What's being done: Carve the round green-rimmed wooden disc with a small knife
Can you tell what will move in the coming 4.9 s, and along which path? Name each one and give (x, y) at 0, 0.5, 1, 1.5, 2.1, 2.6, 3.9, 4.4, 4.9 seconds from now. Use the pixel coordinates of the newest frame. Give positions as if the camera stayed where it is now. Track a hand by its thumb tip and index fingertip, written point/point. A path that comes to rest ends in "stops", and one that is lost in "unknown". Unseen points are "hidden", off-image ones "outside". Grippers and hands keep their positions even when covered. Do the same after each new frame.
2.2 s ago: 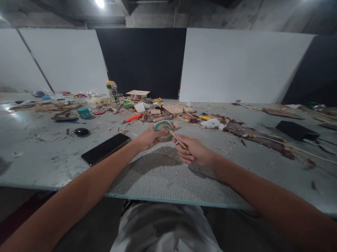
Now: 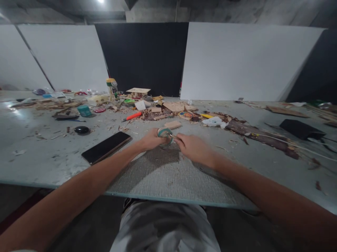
left hand: (168, 141)/(167, 142) (168, 143)/(168, 143) (170, 139)/(168, 142) (166, 140)/(168, 140) (168, 139)/(170, 139) (168, 141)/(167, 142) (173, 135)/(171, 135) (173, 136)/(170, 140) (171, 137)/(167, 140)
right hand: (176, 140)/(177, 144) (178, 139)/(181, 146) (176, 138)/(183, 147) (171, 142)/(179, 151) (174, 138)/(178, 148) (176, 140)/(179, 144) (178, 135)/(183, 143) (177, 138)/(182, 144) (177, 139)/(180, 143)

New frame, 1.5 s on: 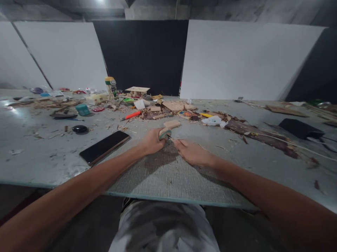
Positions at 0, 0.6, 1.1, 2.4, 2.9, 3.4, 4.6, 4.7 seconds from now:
small wooden-handled carving knife: (173, 140) (172, 139) (174, 137) (178, 133) stops
left hand: (164, 140)/(167, 140) (166, 139)/(169, 138) (167, 141)/(166, 141) (171, 134)/(170, 135) stops
right hand: (170, 141)/(178, 150) (172, 138)/(177, 148) (175, 140)/(177, 144) (177, 134)/(182, 142) (176, 138)/(181, 144) (176, 139)/(178, 142) (175, 135)/(181, 146) (176, 136)/(180, 146)

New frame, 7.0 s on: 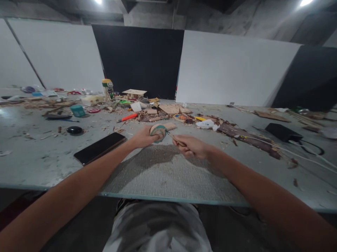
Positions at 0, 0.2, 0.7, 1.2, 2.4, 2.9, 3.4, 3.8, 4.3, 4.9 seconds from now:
round green-rimmed wooden disc: (158, 132) (158, 132) (160, 132) (160, 131) (161, 130) (160, 131) (160, 131) (161, 132) (161, 132) (161, 139)
left hand: (163, 137)/(160, 138) (164, 137)/(162, 137) (165, 133)/(163, 136) (165, 137)/(164, 137) (167, 136)/(167, 136) (163, 136)/(164, 137) (163, 136)/(162, 138) (165, 139)/(163, 140) (164, 137)/(164, 139) (164, 146)/(164, 147)

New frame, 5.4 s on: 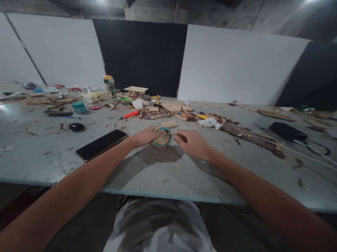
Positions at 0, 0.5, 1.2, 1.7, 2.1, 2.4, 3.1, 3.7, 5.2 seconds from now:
round green-rimmed wooden disc: (162, 138) (161, 133) (159, 133) (162, 137) (162, 130) (157, 129) (159, 128) (161, 130) (158, 127)
left hand: (168, 134)/(167, 138) (163, 126)/(167, 133) (158, 123)/(167, 126) (159, 125)/(165, 126) (164, 129)/(168, 118) (159, 117)/(165, 119) (158, 119)/(167, 120) (162, 120)/(168, 122) (155, 117)/(165, 118)
right hand: (175, 137)/(179, 144) (173, 138)/(178, 145) (173, 140)/(174, 145) (175, 134)/(173, 136) (176, 133)/(176, 139) (175, 136)/(175, 142) stops

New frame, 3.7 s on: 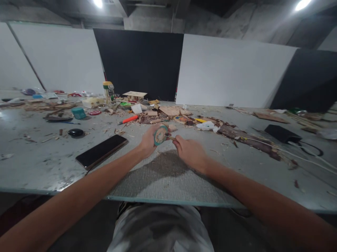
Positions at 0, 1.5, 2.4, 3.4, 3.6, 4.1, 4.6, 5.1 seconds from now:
left hand: (162, 126)/(167, 127) (155, 123)/(165, 123) (158, 123)/(165, 122) (159, 124)/(166, 126) (160, 124)/(168, 126) (160, 125)/(168, 128) (162, 127)/(169, 132) (159, 126)/(168, 130)
right hand: (175, 143)/(175, 146) (173, 138)/(175, 149) (173, 140)/(176, 146) (172, 139)/(176, 145) (172, 137)/(175, 146) (170, 136)/(173, 147) (173, 138)/(178, 148) (173, 141)/(175, 147)

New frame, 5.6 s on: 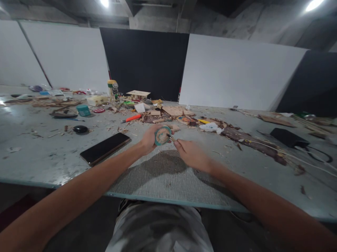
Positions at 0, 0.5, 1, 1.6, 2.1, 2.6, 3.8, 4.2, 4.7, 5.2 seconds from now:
left hand: (164, 126)/(171, 130) (162, 124)/(171, 128) (163, 124)/(172, 128) (165, 128)/(174, 131) (167, 130)/(175, 134) (163, 124)/(175, 124) (169, 127)/(175, 130) (165, 123)/(174, 127) stops
right hand: (175, 143)/(178, 152) (172, 141)/(178, 151) (177, 140)/(180, 145) (174, 141)/(178, 155) (173, 142)/(181, 156) (173, 139)/(179, 149) (172, 139)/(177, 151) (174, 139)/(178, 147) (174, 140)/(178, 151) (174, 140)/(179, 151)

